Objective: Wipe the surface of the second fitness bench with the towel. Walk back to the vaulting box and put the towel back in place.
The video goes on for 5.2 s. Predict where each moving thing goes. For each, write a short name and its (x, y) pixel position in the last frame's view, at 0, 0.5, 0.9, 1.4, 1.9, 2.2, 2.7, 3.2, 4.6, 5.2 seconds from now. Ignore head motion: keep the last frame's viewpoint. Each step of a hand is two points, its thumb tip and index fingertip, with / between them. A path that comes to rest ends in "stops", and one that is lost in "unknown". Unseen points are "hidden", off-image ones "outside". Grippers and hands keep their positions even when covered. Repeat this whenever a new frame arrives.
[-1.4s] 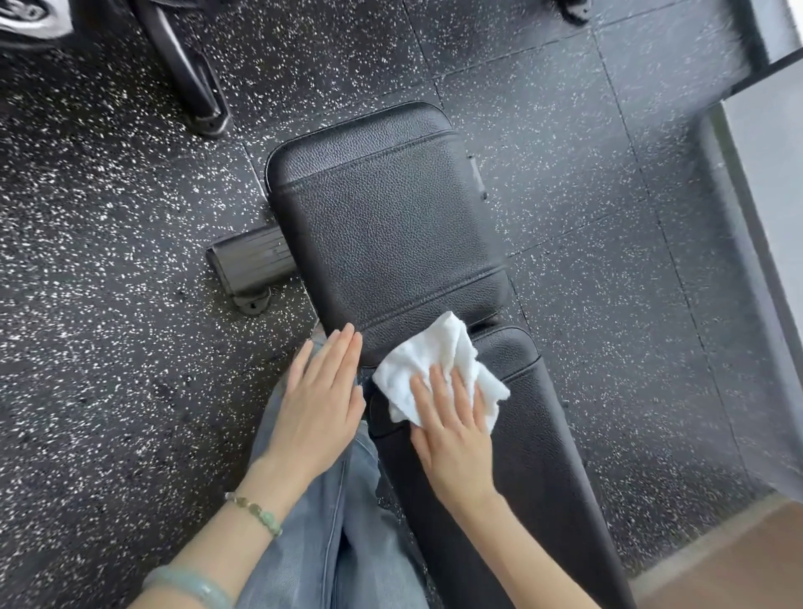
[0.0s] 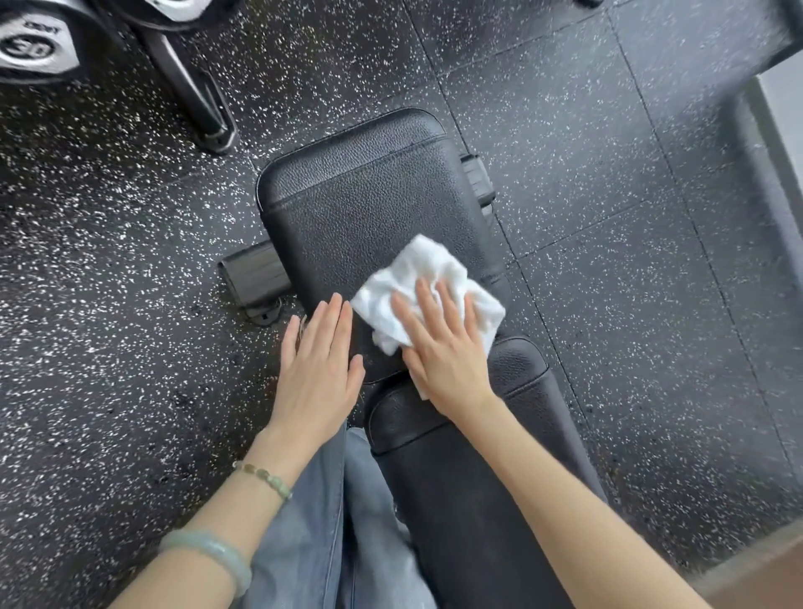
white towel: (428, 305) (433, 228) (420, 338) hidden hidden hidden hidden hidden hidden hidden
left hand: (354, 354)/(340, 307) (357, 349)/(348, 302) (337, 404)/(328, 356) unknown
right hand: (405, 342)/(401, 297) (400, 255)/(406, 209) (435, 371)/(418, 344) unknown

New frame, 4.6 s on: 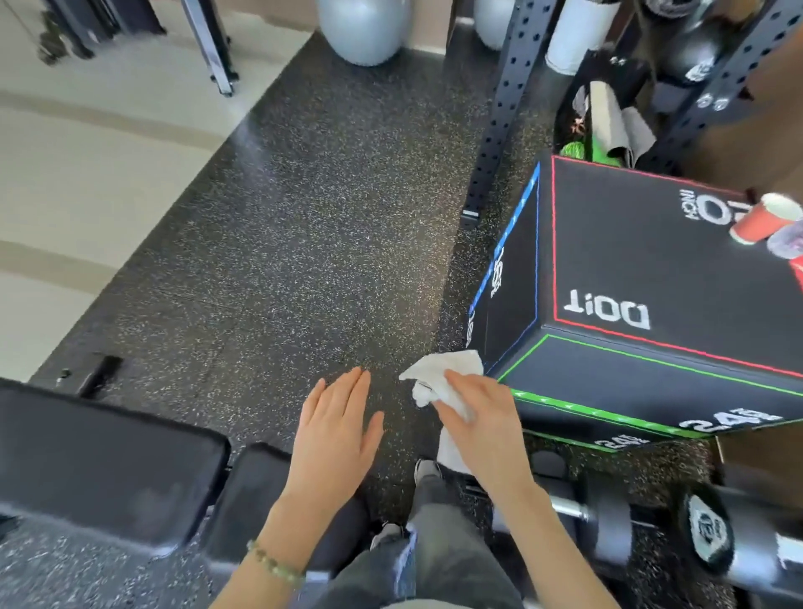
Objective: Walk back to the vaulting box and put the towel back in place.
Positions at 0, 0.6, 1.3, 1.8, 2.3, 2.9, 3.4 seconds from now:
white towel: (448, 397) (453, 266) (472, 174) (553, 192) (590, 212) (587, 229) (586, 232)
left hand: (375, 414)/(361, 384) (402, 286)/(381, 278) (423, 153)/(423, 152) (512, 159)/(519, 158) (562, 161)/(572, 166) (579, 162)/(591, 173) (572, 172)/(583, 182)
right hand: (439, 400)/(445, 379) (447, 267)/(445, 257) (465, 176)/(477, 167) (544, 192)/(560, 186) (577, 208)/(596, 201) (572, 216)/(594, 226) (574, 215)/(598, 228)

